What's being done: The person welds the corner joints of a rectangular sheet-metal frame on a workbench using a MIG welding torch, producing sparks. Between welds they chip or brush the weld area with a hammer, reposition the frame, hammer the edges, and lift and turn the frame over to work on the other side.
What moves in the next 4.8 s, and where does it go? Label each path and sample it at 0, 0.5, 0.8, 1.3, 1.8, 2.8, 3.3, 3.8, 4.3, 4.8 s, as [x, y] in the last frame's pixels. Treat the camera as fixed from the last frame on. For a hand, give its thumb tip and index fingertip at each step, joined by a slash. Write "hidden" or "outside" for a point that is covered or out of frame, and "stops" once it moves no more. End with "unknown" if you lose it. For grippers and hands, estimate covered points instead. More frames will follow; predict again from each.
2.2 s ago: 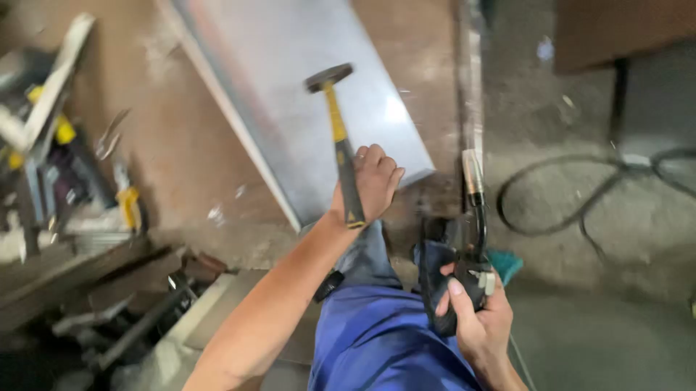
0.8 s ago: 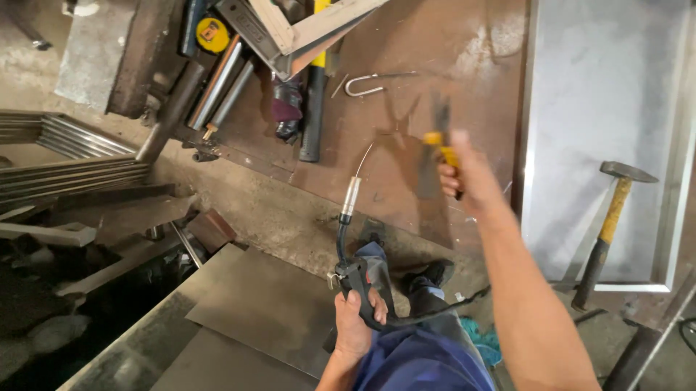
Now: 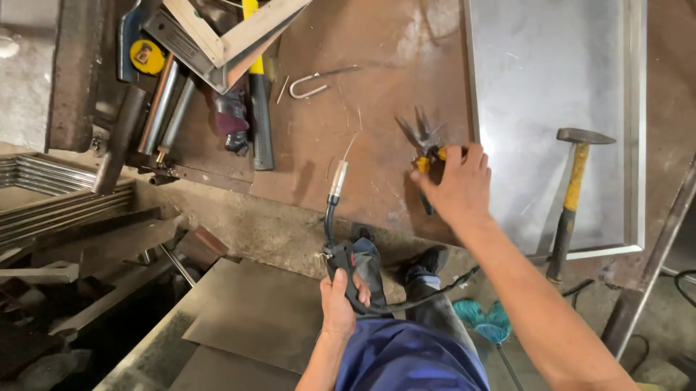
MIG welding torch: [338, 255] [351, 242] [349, 242] [356, 248] [352, 253] [664, 364] [673, 333] [638, 317] [635, 309] [643, 310]
yellow-handled needle-nose pliers: [427, 157] [433, 180] [428, 186] [415, 177] [403, 176] [402, 133] stops
rectangular sheet-metal frame: [557, 109] [557, 109] [557, 109] [557, 109] [557, 109] [557, 109] [539, 144] [538, 146] [560, 144] [561, 143]
left hand: [338, 268]/[357, 281] [351, 263]/[363, 279] [351, 260]/[361, 277] [361, 269]/[371, 273] [355, 268]/[367, 273] [637, 291]/[652, 279] [624, 229]/[639, 207] [620, 227]/[630, 211] [652, 260]/[637, 211] [653, 267]/[636, 210]
right hand: [415, 174]/[450, 154] [452, 211]/[439, 187] [436, 218]/[427, 211] [421, 204]/[432, 195] [402, 198]/[429, 205] [652, 375]/[645, 347] [676, 361]/[655, 333] [638, 335]/[637, 310] [637, 329]/[636, 304] [643, 330]/[644, 304]

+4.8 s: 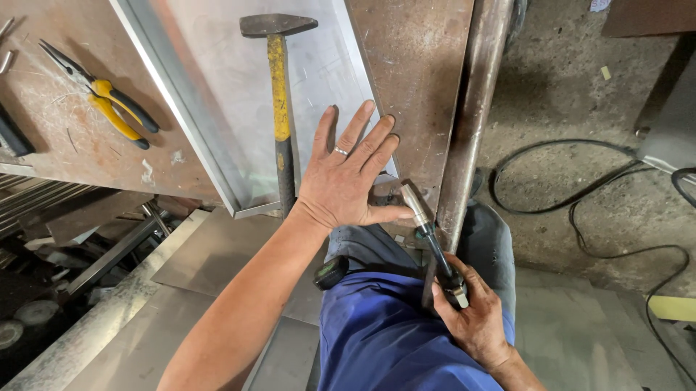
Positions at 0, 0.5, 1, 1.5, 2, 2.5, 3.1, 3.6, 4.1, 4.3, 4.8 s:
MIG welding torch: [444, 263] [442, 259] [443, 259] [445, 260] [464, 270] [436, 274] [436, 269] [437, 263] [439, 265] [439, 268] [473, 294]
rectangular sheet-metal frame: [244, 65] [243, 68] [243, 71] [243, 72] [241, 66] [229, 69] [228, 69] [229, 69] [230, 70] [230, 72] [218, 49]
left hand: [412, 217]/[390, 139] [411, 213]/[389, 140] [411, 211]/[390, 140] [411, 207]/[389, 139] [413, 214]/[392, 136] [410, 220]/[392, 139] [411, 223]/[394, 139] [410, 218]/[394, 140] [406, 212]/[400, 138] [404, 211]/[404, 136] [395, 181]/[397, 138]
right hand: [434, 288]/[447, 255] [434, 286]/[446, 255] [435, 287]/[447, 256] [435, 284]/[446, 252] [449, 292]/[463, 259] [425, 297]/[443, 266] [426, 295]/[440, 264] [426, 290]/[442, 260] [429, 287]/[437, 256] [428, 287]/[438, 254] [447, 311]/[464, 286]

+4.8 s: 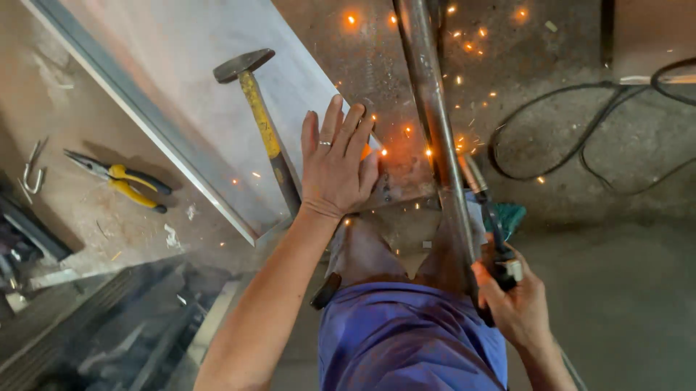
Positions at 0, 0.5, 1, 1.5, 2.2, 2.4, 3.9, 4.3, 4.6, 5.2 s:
MIG welding torch: [498, 244] [527, 195] [508, 176] [495, 175] stops
yellow-handled hammer: [269, 139] [269, 139] [276, 136] [395, 242] [386, 238] [357, 216] [482, 208] [451, 228] [440, 293] [339, 347]
rectangular sheet-metal frame: [196, 87] [170, 93] [172, 65] [172, 65] [195, 66] [200, 61] [225, 46] [217, 49] [192, 67] [138, 82]
left hand: [380, 158]/[368, 120] [366, 150]/[368, 125] [295, 155]/[282, 167] [334, 228]/[319, 196] [370, 177]/[361, 110] [361, 164]/[356, 108] [373, 188]/[369, 128] [371, 192]/[368, 132] [365, 195]/[353, 161] [293, 224]/[281, 206]
right hand: [478, 268]/[486, 240] [523, 182]/[515, 191] [521, 180]/[538, 178] [380, 241]/[389, 239] [380, 230]/[367, 236] [365, 218]/[345, 223] [471, 207]/[487, 174] [438, 228]/[450, 197] [427, 296]/[446, 273] [330, 347]/[349, 329]

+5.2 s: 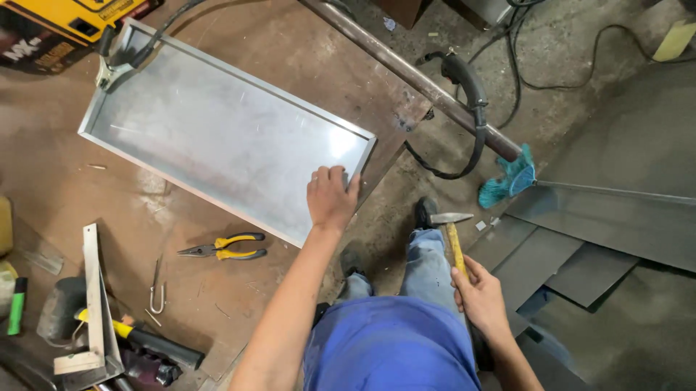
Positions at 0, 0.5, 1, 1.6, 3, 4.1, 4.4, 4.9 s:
yellow-handled hammer: [461, 272] [474, 210] [418, 185] [395, 166] [449, 128] [475, 219] [434, 280] [409, 339]
rectangular sheet-metal frame: [223, 130] [217, 136] [217, 138] [212, 133] [230, 152] [231, 139] [230, 142] [236, 146]
left hand: [357, 177]/[342, 172] [340, 184]/[331, 195] [353, 176]/[347, 182] [352, 173]/[347, 179] [331, 181]/[315, 199] [360, 172]/[350, 180] [290, 225]/[277, 211] [324, 240]/[308, 228]
right hand: [453, 271]/[458, 256] [466, 220]/[468, 207] [419, 195]/[424, 165] [396, 174]/[400, 147] [448, 144]/[429, 131] [470, 219]/[467, 207] [433, 276]/[432, 270] [405, 334]/[413, 317]

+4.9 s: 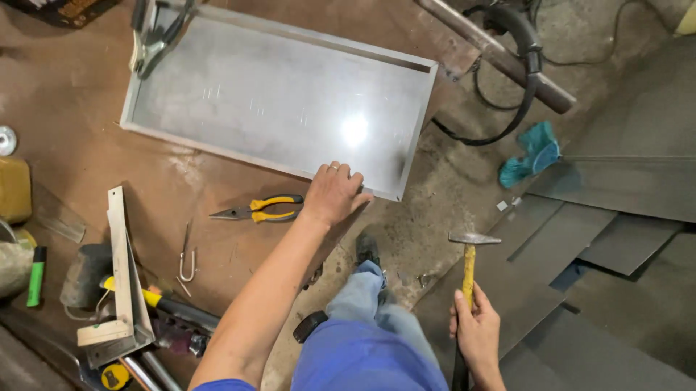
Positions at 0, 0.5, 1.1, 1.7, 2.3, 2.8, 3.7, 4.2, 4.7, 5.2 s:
MIG welding torch: [513, 24] [513, 24] [513, 24] [513, 24] [513, 24] [513, 24] [513, 24] [513, 24] [499, 29] [552, 124]
yellow-handled hammer: [467, 299] [487, 337] [466, 188] [467, 167] [468, 157] [453, 193] [353, 202] stops
rectangular sheet-metal frame: [281, 98] [276, 81] [291, 80] [296, 81] [291, 83] [289, 81] [292, 81] [289, 89] [280, 91] [274, 95]
left hand: [370, 200]/[354, 187] [397, 139]/[376, 130] [420, 137]/[440, 90] [421, 125]/[440, 81] [416, 130]/[403, 124] [415, 126]/[403, 116] [417, 119]/[433, 84] [416, 119]/[429, 83] [414, 118]/[427, 81] [410, 122]/[427, 84]
right hand: [458, 296]/[462, 281] [475, 335]/[484, 323] [463, 192]/[463, 180] [458, 162]/[461, 148] [462, 155]/[466, 141] [443, 193]/[444, 189] [442, 129]/[443, 123] [412, 136]/[433, 109] [485, 31]/[503, 33] [532, 158]/[531, 148]

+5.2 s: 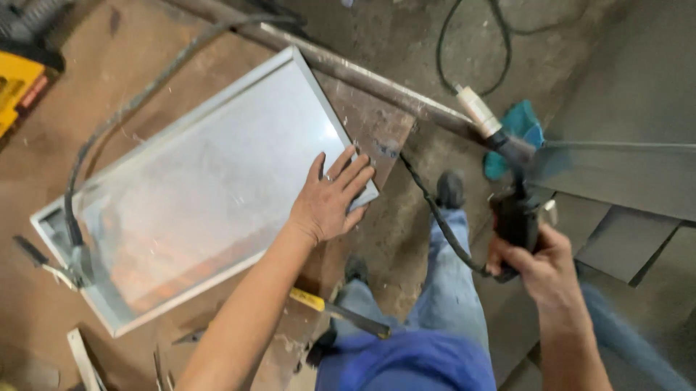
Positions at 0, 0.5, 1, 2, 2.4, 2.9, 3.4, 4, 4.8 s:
MIG welding torch: [518, 206] [495, 230] [328, 321] outside outside outside [292, 371] [481, 269] [441, 288]
yellow-handled needle-nose pliers: [196, 336] [196, 336] [196, 336] [247, 361] [234, 360] [249, 340] [228, 312] [228, 312] hidden
rectangular sheet-metal frame: [212, 193] [208, 193] [221, 191] [221, 191] [221, 191] [221, 191] [221, 191] [221, 191] [225, 177]
left hand: [361, 209]/[370, 168] [367, 206]/[371, 163] [392, 373]/[341, 335] outside/[333, 375] outside/[335, 374] outside/[339, 371] [319, 378]/[319, 350] [379, 223]/[365, 167] [381, 207]/[380, 172]
right hand: [501, 247]/[498, 234] [491, 266]/[491, 257] [354, 338]/[331, 299] [272, 353]/[269, 346] [257, 356]/[246, 344] [260, 349]/[251, 324] [313, 366]/[289, 329] [483, 310]/[481, 283] [442, 315]/[446, 290]

